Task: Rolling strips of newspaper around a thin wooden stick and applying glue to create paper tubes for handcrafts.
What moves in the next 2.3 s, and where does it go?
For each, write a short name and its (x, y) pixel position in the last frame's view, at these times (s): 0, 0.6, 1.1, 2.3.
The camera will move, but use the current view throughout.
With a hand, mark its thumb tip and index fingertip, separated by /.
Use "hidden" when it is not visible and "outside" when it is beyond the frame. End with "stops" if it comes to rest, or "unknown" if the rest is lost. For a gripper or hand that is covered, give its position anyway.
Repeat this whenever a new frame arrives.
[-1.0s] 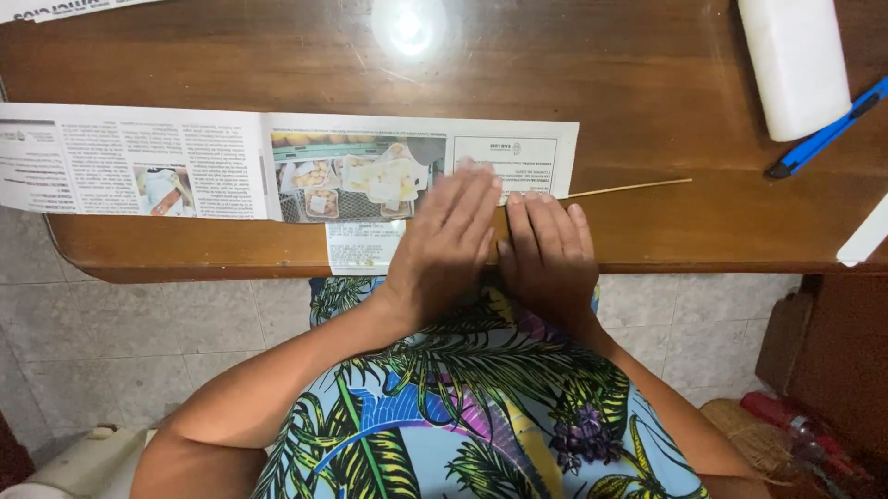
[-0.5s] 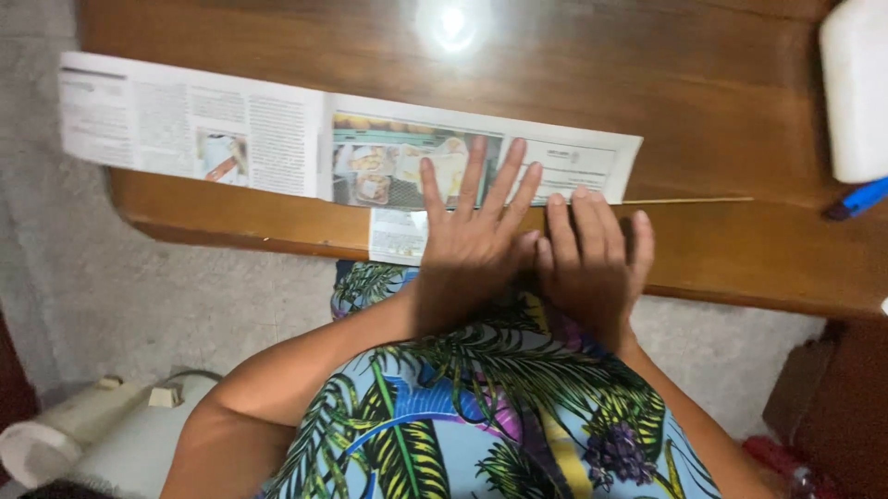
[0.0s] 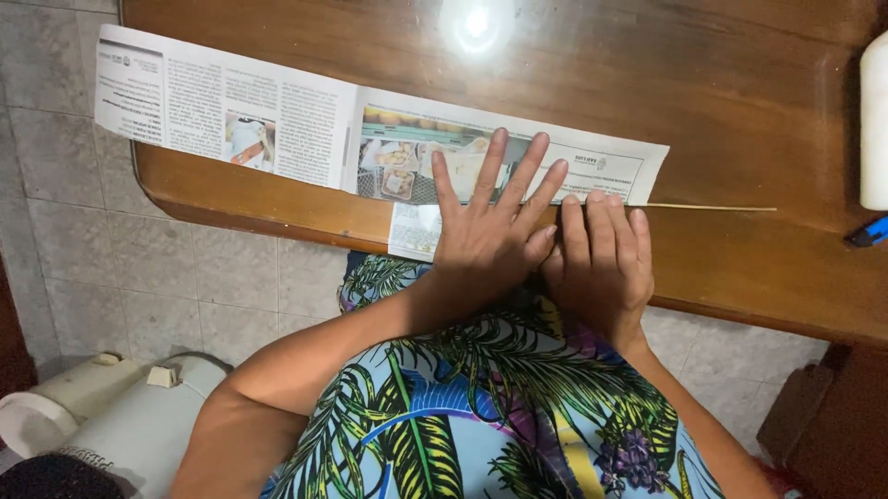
thin wooden stick: (666, 207) (671, 202) (671, 191) (677, 186)
left hand: (554, 227)/(569, 163) (567, 221)/(585, 168) (565, 224)/(572, 158) (519, 183)/(513, 115)
right hand: (555, 235)/(570, 195) (553, 232)/(568, 203) (553, 228)/(567, 193) (545, 228)/(563, 174)

